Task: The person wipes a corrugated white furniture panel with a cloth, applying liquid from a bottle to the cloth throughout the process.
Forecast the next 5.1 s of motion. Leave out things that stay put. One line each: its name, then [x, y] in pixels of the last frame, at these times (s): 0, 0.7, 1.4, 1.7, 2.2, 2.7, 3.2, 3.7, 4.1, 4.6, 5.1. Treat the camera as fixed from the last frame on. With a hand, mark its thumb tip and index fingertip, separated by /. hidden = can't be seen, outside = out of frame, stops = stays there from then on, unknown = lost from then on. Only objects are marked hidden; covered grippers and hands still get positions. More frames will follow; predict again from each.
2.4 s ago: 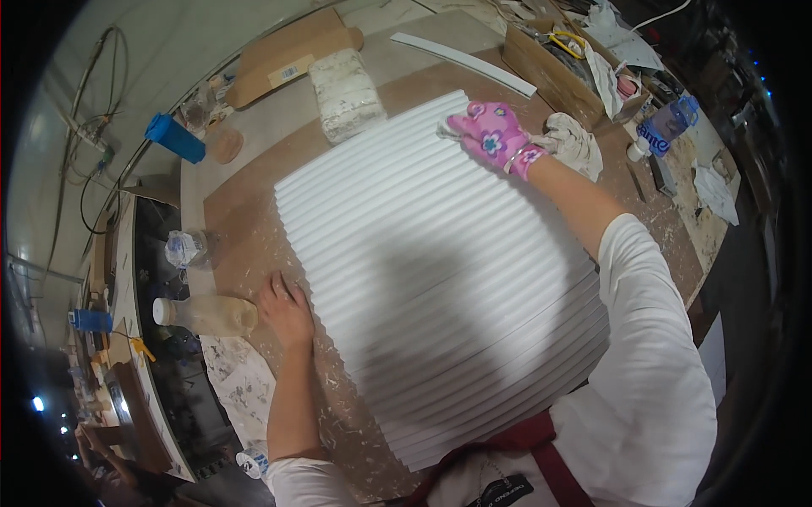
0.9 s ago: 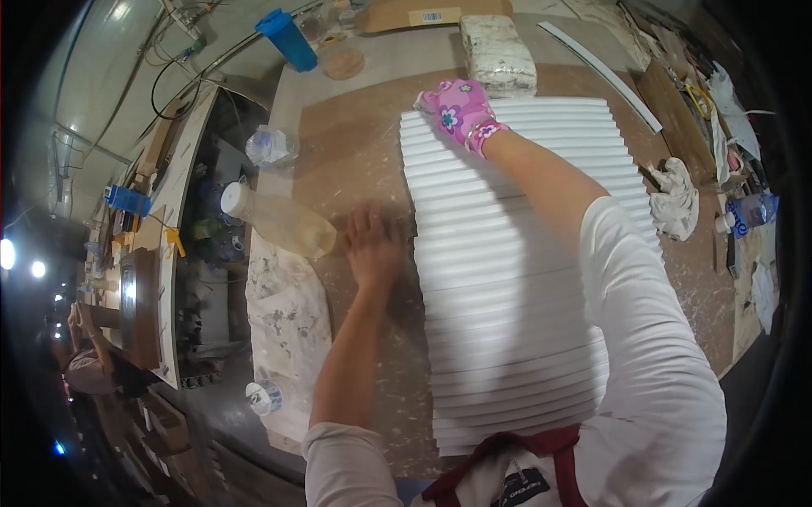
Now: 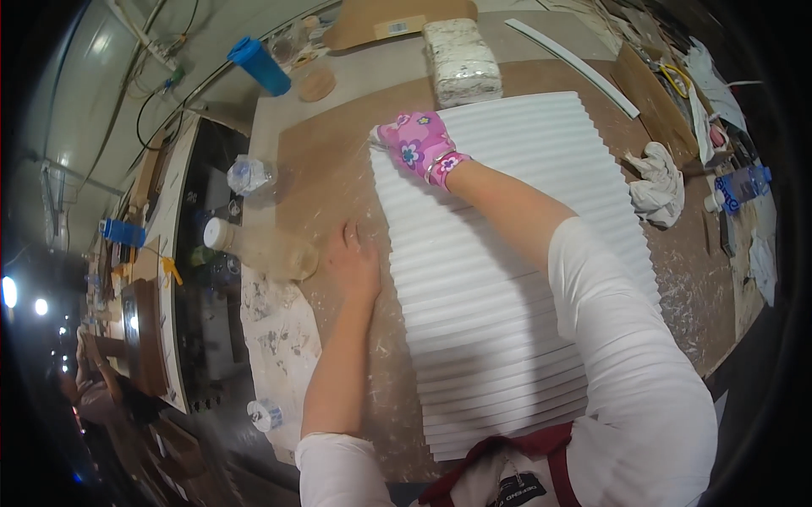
small folded white wiping pad: [377, 136] [493, 103] [532, 97] [424, 124] [495, 102] [514, 101] [581, 91] [591, 95] [615, 105] [594, 107] [478, 133]
right hand: [394, 132]/[396, 135] [481, 102]/[485, 111] [537, 96]/[543, 119] [428, 123]/[432, 128] [500, 101]/[498, 103] [525, 104]/[522, 102] [597, 105]/[593, 97] [595, 110]/[590, 96] [617, 122]/[613, 110] [602, 118]/[597, 102] [495, 140]/[488, 130]

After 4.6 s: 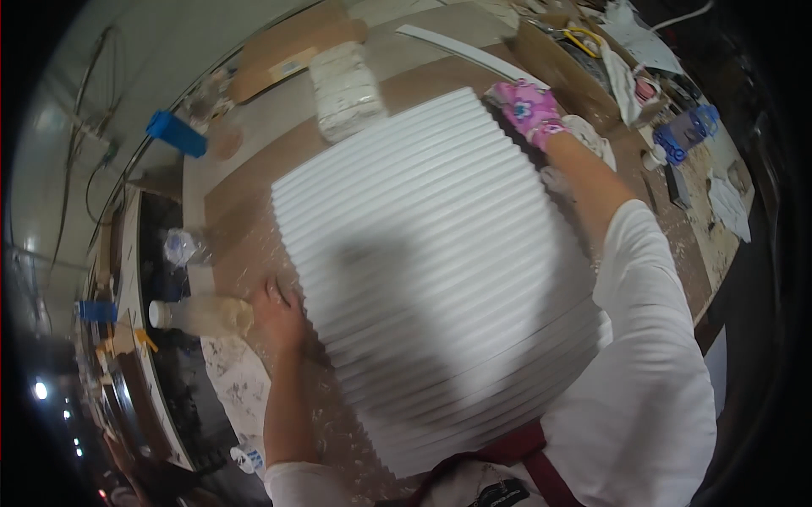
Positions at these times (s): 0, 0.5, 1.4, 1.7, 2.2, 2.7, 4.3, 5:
small folded white wiping pad: [491, 98] [364, 163] [302, 203] [305, 200] [317, 160] [267, 205] [399, 174] [518, 110]
right hand: [502, 107]/[493, 91] [381, 166]/[375, 157] [310, 213]/[310, 205] [302, 216]/[306, 213] [332, 169]/[324, 160] [286, 198]/[287, 199] [400, 177]/[408, 176] [532, 119]/[521, 100]

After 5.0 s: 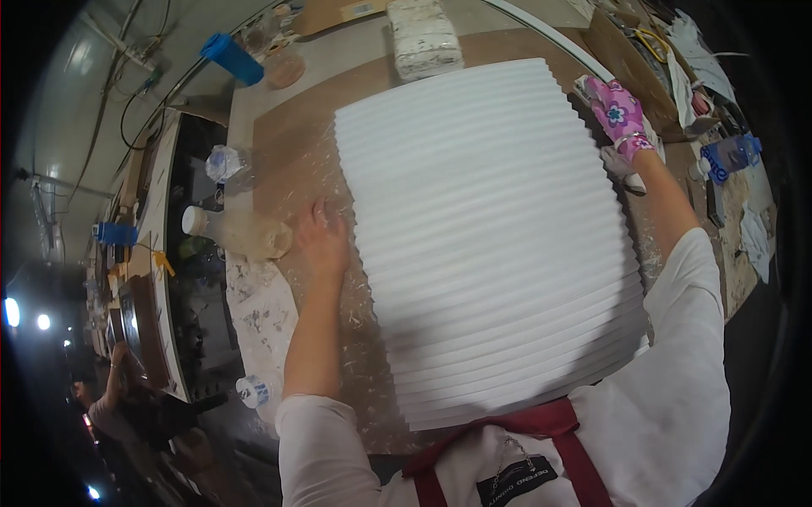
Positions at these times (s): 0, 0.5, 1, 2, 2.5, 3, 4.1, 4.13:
small folded white wiping pad: [582, 89] [342, 201] [413, 128] [470, 98] [439, 128] [573, 136] [362, 207] [348, 218]
right hand: [594, 100]/[586, 80] [360, 203]/[353, 197] [414, 128]/[418, 128] [483, 102]/[482, 96] [440, 143]/[449, 139] [578, 160]/[570, 130] [379, 217]/[380, 207] [378, 216]/[380, 208]

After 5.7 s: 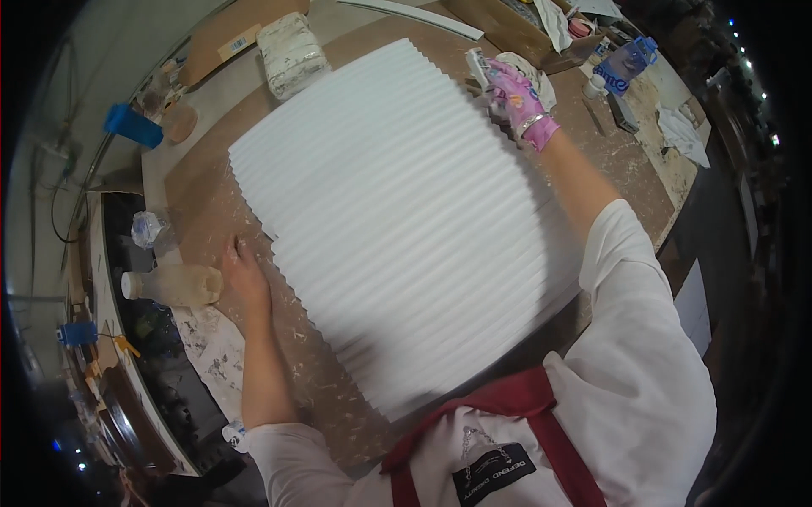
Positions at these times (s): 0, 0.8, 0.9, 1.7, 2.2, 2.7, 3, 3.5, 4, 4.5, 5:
small folded white wiping pad: [477, 66] [332, 207] [375, 160] [363, 203] [340, 371] [290, 378] [232, 356] [227, 372] stops
large crumpled white rag: [529, 84] [529, 84] [529, 84] [529, 84] [529, 84] [529, 84] [529, 84] [495, 89] [581, 138] [582, 180] [480, 305]
left hand: [242, 249]/[230, 238] [267, 261]/[260, 242] [270, 260]/[264, 239] [253, 305]/[257, 282] [331, 375]/[315, 354] [287, 390]/[271, 371] [231, 363]/[218, 355] [325, 414]/[301, 398] [420, 421]/[420, 412] [488, 372]/[484, 341] [473, 362]/[449, 324]
right hand: [487, 71]/[480, 63] [358, 201]/[348, 190] [396, 164]/[385, 153] [390, 219]/[373, 188] [362, 369]/[346, 353] [406, 383]/[395, 348] [513, 261]/[505, 222] [501, 107]/[495, 78] [609, 106]/[599, 88] [589, 229]/[587, 207] [480, 299]/[474, 271]

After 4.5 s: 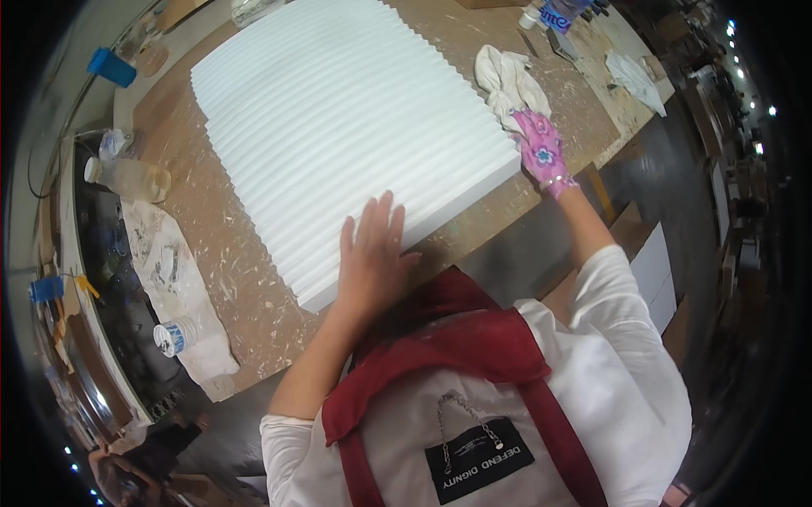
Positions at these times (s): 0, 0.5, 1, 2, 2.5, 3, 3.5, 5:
large crumpled white rag: [510, 86] [387, 169] [442, 127] [394, 180] [442, 171] [482, 129] [405, 131] [352, 175]
left hand: [410, 258]/[399, 215] [397, 255]/[369, 207] [397, 253]/[368, 201] [395, 255]/[371, 205] [398, 251]/[368, 198] [395, 247]/[368, 197] [395, 123]/[389, 103] [354, 206]/[343, 185]
right hand: [522, 135]/[517, 112] [392, 168]/[386, 142] [415, 153]/[405, 135] [431, 185]/[421, 157] [484, 184]/[471, 159] [508, 156]/[504, 141] [481, 165]/[456, 94] [447, 211]/[412, 159]

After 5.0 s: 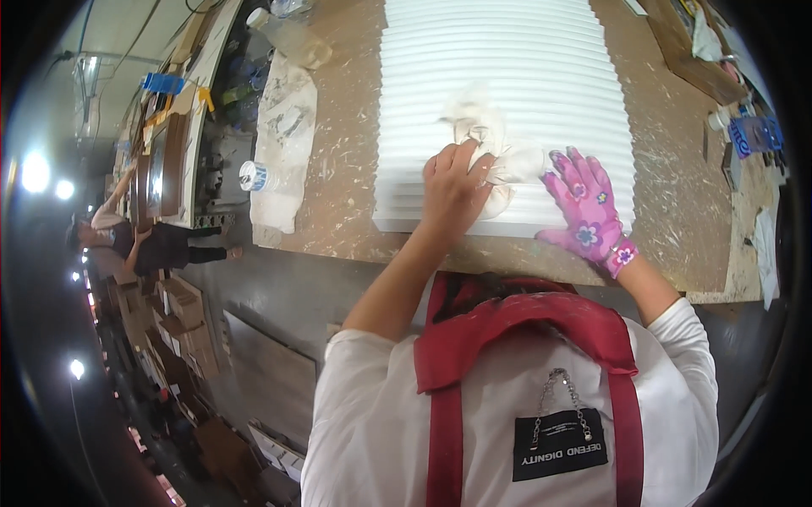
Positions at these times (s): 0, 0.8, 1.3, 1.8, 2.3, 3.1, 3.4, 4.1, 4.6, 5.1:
large crumpled white rag: [488, 150] [384, 126] [354, 124] [462, 114] [430, 123] [320, 118] [437, 80] [349, 100] [547, 101] [620, 105]
left hand: [475, 175]/[476, 152] [369, 164]/[364, 147] [360, 147]/[350, 139] [425, 147]/[427, 129] [415, 152]/[420, 132] [340, 141]/[333, 132] [454, 115]/[448, 101] [343, 125]/[337, 119] [412, 110]/[401, 75] [418, 116]/[409, 86]
right hand: [543, 234]/[546, 171] [543, 234]/[548, 172] [540, 232]/[548, 171] [539, 197]/[551, 143] [539, 196]/[551, 142] [533, 193]/[546, 139] [536, 197]/[548, 142] [531, 198]/[546, 142] [540, 114]/[534, 100] [638, 132]/[634, 115]

